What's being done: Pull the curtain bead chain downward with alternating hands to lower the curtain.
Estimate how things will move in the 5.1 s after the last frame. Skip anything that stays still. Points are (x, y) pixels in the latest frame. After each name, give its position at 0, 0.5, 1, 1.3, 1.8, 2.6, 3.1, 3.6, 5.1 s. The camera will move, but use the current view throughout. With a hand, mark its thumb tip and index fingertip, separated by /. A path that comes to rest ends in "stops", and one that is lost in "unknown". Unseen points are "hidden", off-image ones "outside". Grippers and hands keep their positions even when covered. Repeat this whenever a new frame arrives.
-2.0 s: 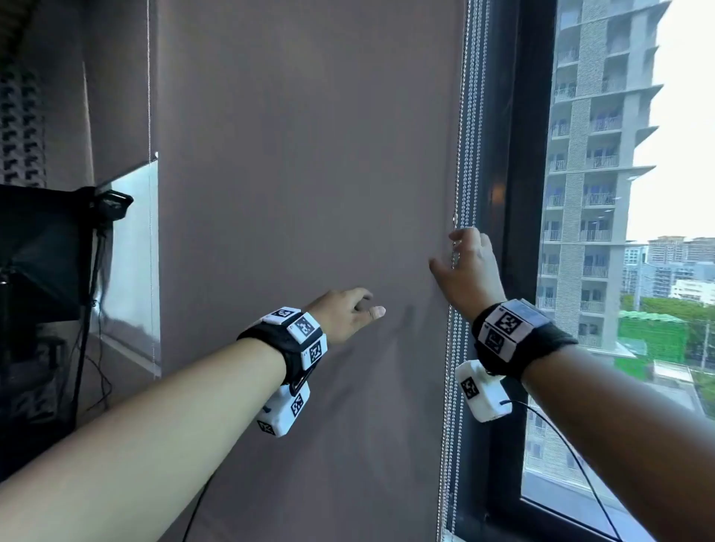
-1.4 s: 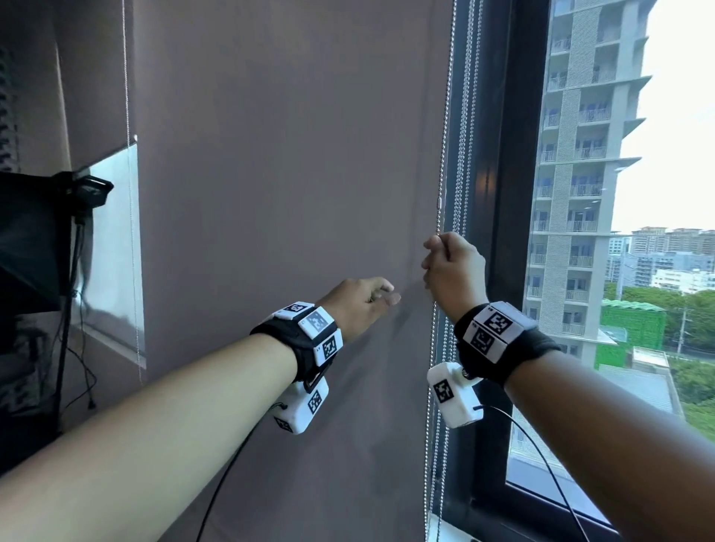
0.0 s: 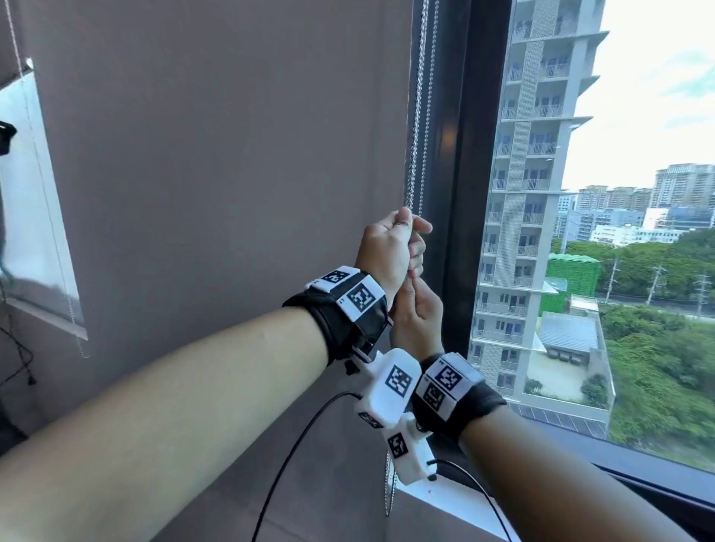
metal bead chain: (409, 206) (386, 252) (387, 261) (387, 267) (386, 260) (394, 268) (392, 275) (395, 260) (406, 246)
gray roller blind: (229, 212) (227, 228) (228, 245) (231, 247) (233, 261) (236, 259) (228, 254) (228, 247) (237, 225)
left hand: (405, 212)/(425, 235) (378, 263)/(387, 284) (381, 321)/(385, 336) (380, 328)/(383, 336) (369, 333)/(386, 336) (388, 267)/(397, 288) (386, 283)/(393, 302) (388, 296)/(393, 314) (402, 245)/(416, 271)
right hand: (403, 274)/(401, 305) (391, 328)/(385, 339) (393, 215)/(374, 240) (389, 217)/(388, 251) (382, 255)/(385, 293) (382, 320)/(384, 352) (396, 322)/(381, 313) (398, 213)/(373, 239) (396, 324)/(405, 357)

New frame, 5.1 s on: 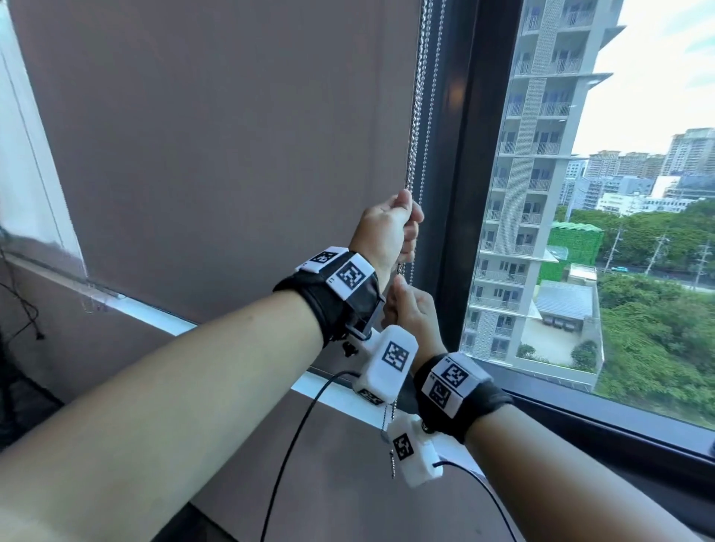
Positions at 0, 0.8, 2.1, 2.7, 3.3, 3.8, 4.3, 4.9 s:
metal bead chain: (408, 196) (392, 210) (393, 200) (397, 174) (392, 181) (385, 207) (388, 206) (400, 198)
gray roller blind: (229, 168) (220, 169) (221, 138) (217, 123) (216, 118) (216, 107) (215, 102) (218, 80)
left hand: (404, 194)/(417, 220) (391, 216)/(396, 241) (363, 238)/(388, 249) (394, 170)/(419, 188) (389, 195)/(397, 211) (381, 250)/(390, 244) (385, 273)/(396, 281) (379, 216)/(400, 224)
right hand: (395, 277)/(404, 309) (412, 246)/(390, 231) (389, 201)/(387, 240) (387, 242)/(394, 279) (380, 271)/(377, 278) (399, 163)/(376, 158) (390, 151)/(393, 184) (395, 203)/(385, 237)

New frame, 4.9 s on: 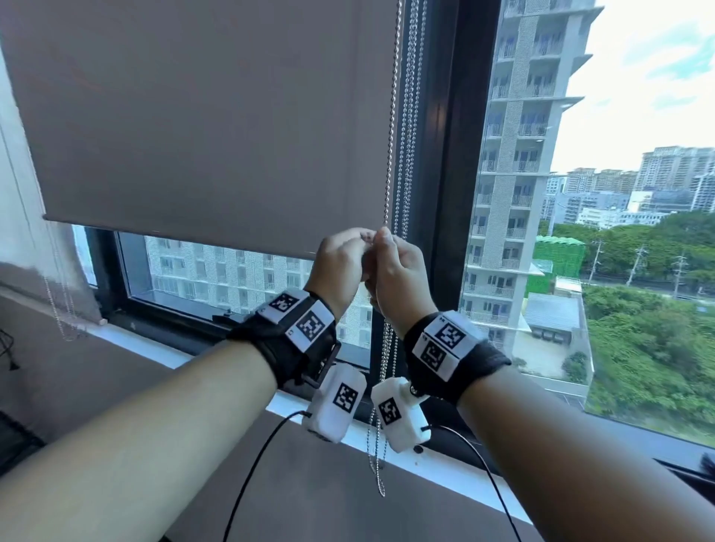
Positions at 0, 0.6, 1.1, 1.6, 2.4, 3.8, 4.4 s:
metal bead chain: (387, 226) (391, 200) (379, 238) (376, 248) (379, 231) (382, 242) (389, 237)
gray roller blind: (207, 117) (207, 109) (205, 95) (206, 85) (198, 68) (208, 47) (171, 18)
left hand: (367, 244)/(388, 250) (384, 204)/(399, 226) (378, 255)/(393, 269) (371, 288)/(388, 298) (370, 187)/(398, 203) (375, 283)/(386, 283) (379, 286)/(386, 297)
right hand: (382, 230)/(373, 264) (374, 276)/(382, 306) (379, 274)/(370, 253) (376, 157)/(380, 195) (371, 236)/(376, 277) (386, 158)/(387, 201) (387, 240)/(386, 281)

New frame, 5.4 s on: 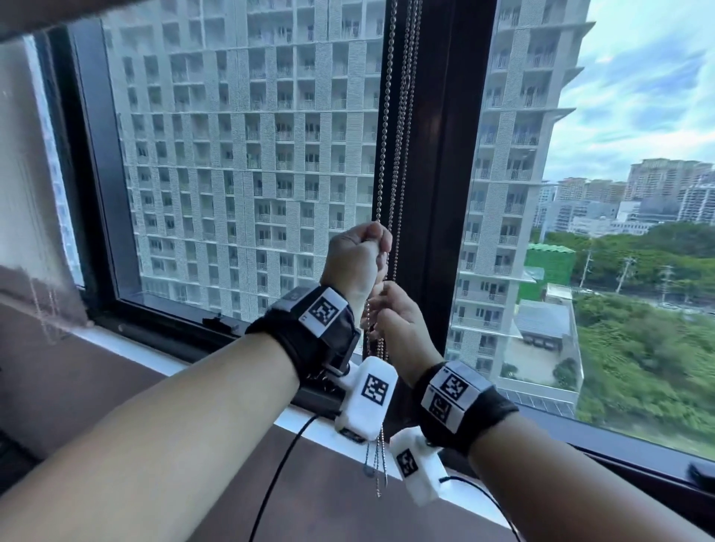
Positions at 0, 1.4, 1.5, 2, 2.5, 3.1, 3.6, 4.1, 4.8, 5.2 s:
metal bead chain: (378, 224) (381, 241) (383, 251) (389, 239) (374, 250) (375, 261) (385, 224) (384, 282) (383, 235) (384, 214)
left hand: (374, 238)/(387, 251) (359, 260)/(373, 282) (362, 240)/(387, 257) (387, 244)/(402, 264) (371, 268)/(384, 280) (367, 310)/(376, 316) (365, 291)/(383, 312) (385, 205)/(416, 226) (380, 249)/(391, 265) (375, 288)/(383, 294)
right hand: (379, 319)/(362, 304) (377, 245)/(368, 289) (376, 251)/(373, 296) (374, 306)/(381, 342) (381, 308)/(368, 295) (381, 180)/(381, 215) (385, 222)/(385, 263) (376, 298)/(382, 334) (391, 274)/(377, 252) (383, 178)/(372, 208)

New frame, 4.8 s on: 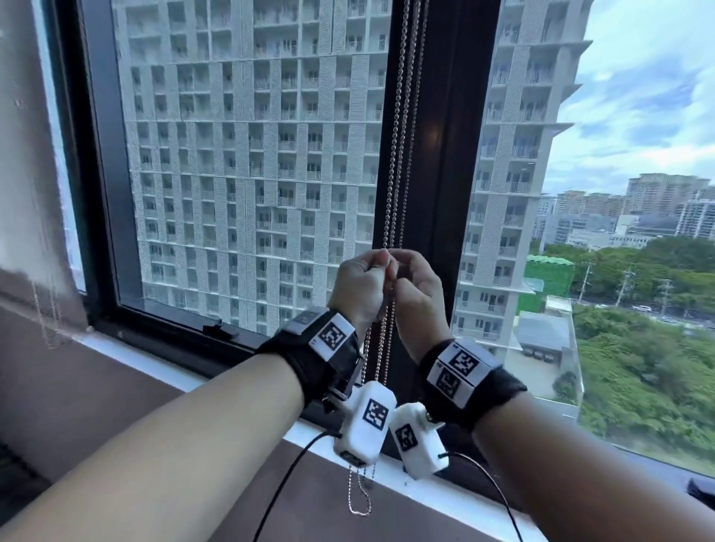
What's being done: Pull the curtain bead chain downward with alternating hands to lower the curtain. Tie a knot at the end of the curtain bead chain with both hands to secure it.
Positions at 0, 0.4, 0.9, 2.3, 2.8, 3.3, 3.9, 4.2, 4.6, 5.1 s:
metal bead chain: (385, 248) (387, 228) (378, 234) (389, 242) (367, 255) (374, 238) (376, 234) (376, 233) (380, 241) (376, 232)
left hand: (382, 262)/(394, 277) (377, 300)/(385, 306) (371, 317)/(381, 322) (395, 228)/(395, 236) (368, 221)/(376, 228) (361, 221)/(370, 241) (387, 230)/(380, 233) (377, 234)/(380, 227) (388, 238)/(375, 234) (367, 229)/(371, 236)
right hand: (393, 286)/(379, 265) (387, 193)/(376, 221) (376, 236)/(376, 267) (379, 257)/(372, 271) (365, 272)/(363, 279) (382, 231)/(384, 224) (362, 196)/(362, 201) (374, 198)/(372, 206) (370, 221)/(374, 226) (373, 212)/(376, 214)

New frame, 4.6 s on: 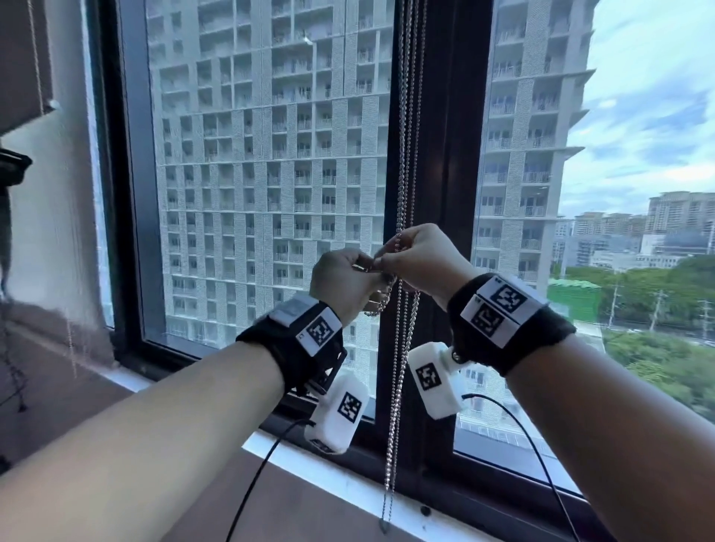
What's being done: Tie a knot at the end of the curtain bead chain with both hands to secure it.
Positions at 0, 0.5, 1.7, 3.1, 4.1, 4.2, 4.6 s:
metal bead chain: (384, 279) (380, 271) (386, 274) (376, 266) (379, 269) (377, 269) (370, 284)
left hand: (392, 276)/(380, 273) (371, 269)/(376, 275) (376, 299)/(379, 310) (370, 285)/(369, 293) (376, 281)/(374, 293) (375, 280)/(380, 290) (377, 302)/(388, 314)
right hand: (375, 261)/(378, 265) (377, 253)/(380, 255) (375, 252)/(379, 253) (386, 252)/(387, 245) (393, 258)/(379, 242) (383, 258)/(380, 242) (377, 270)/(373, 257)

